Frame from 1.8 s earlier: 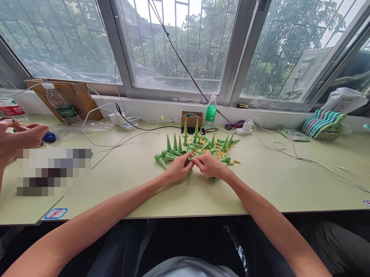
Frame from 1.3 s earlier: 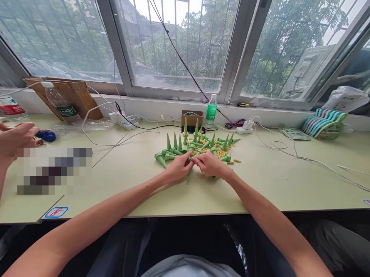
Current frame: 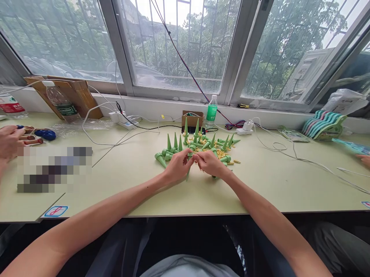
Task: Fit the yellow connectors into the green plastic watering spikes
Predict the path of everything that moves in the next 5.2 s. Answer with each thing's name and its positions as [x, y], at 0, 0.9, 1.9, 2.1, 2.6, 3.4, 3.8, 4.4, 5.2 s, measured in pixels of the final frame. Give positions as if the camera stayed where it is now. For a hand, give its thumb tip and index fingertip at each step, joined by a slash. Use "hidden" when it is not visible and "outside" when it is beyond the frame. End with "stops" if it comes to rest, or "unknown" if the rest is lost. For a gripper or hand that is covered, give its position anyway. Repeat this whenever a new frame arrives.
left hand: [195, 158]/[193, 158] [193, 152]/[190, 151] [193, 151]/[189, 152] [192, 148]/[187, 152] [192, 149]/[187, 154] [193, 153]/[190, 151] stops
right hand: [194, 156]/[200, 166] [194, 151]/[196, 160] [194, 150]/[196, 156] [193, 152]/[194, 150] [193, 154]/[195, 158] [194, 152]/[197, 160] stops

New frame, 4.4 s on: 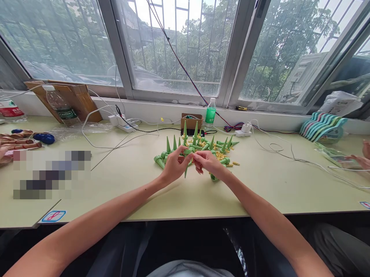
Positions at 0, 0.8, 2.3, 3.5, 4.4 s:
left hand: [193, 155]/[190, 153] [193, 155]/[189, 154] [194, 157]/[191, 158] [195, 162]/[192, 154] [193, 155]/[189, 152]

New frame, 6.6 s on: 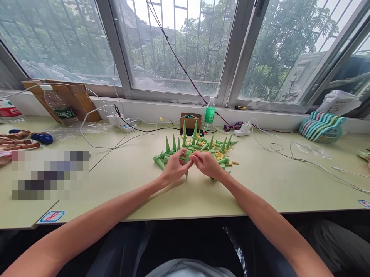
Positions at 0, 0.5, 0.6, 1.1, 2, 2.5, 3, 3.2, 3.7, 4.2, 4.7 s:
left hand: [195, 161]/[190, 155] [197, 163]/[193, 154] [197, 162]/[193, 154] [193, 155]/[187, 151] stops
right hand: [191, 156]/[198, 164] [195, 150]/[200, 163] [195, 150]/[200, 163] [193, 152]/[196, 159] [194, 152]/[201, 161] [192, 154]/[195, 160] [193, 153]/[197, 161] [193, 152]/[197, 161] [192, 153]/[196, 160] [190, 157]/[192, 158] [190, 156]/[195, 161]

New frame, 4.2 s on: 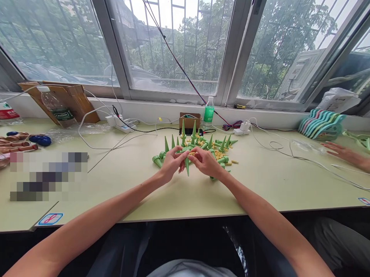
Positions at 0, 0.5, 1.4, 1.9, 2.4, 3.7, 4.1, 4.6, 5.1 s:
green plastic watering spike: [187, 163] [188, 164] [190, 166] [190, 170] [190, 169] [189, 173] [189, 171] [190, 169] [190, 167]
left hand: [191, 151]/[184, 153] [192, 153]/[187, 157] [194, 155]/[189, 157] [194, 160]/[190, 162] [193, 161]/[191, 161] [192, 164]/[192, 163] [193, 161]/[191, 160] [194, 160]/[191, 161] [193, 157]/[189, 157]
right hand: [189, 157]/[191, 158] [189, 156]/[195, 161] [191, 154]/[200, 162] [189, 158]/[200, 165] [188, 159]/[200, 166] [189, 163]/[200, 168] [189, 159]/[198, 167] [191, 154]/[197, 166] [191, 154]/[199, 163]

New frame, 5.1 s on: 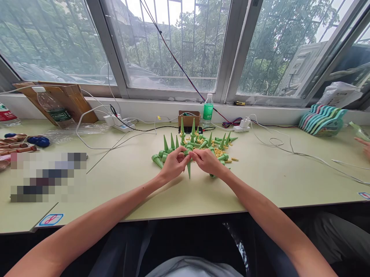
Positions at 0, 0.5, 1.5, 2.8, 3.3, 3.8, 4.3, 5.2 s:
right hand: [190, 152]/[198, 161] [190, 153]/[199, 161] [190, 158]/[198, 167] [190, 160]/[202, 167] [188, 158]/[199, 168] [188, 153]/[196, 167] stops

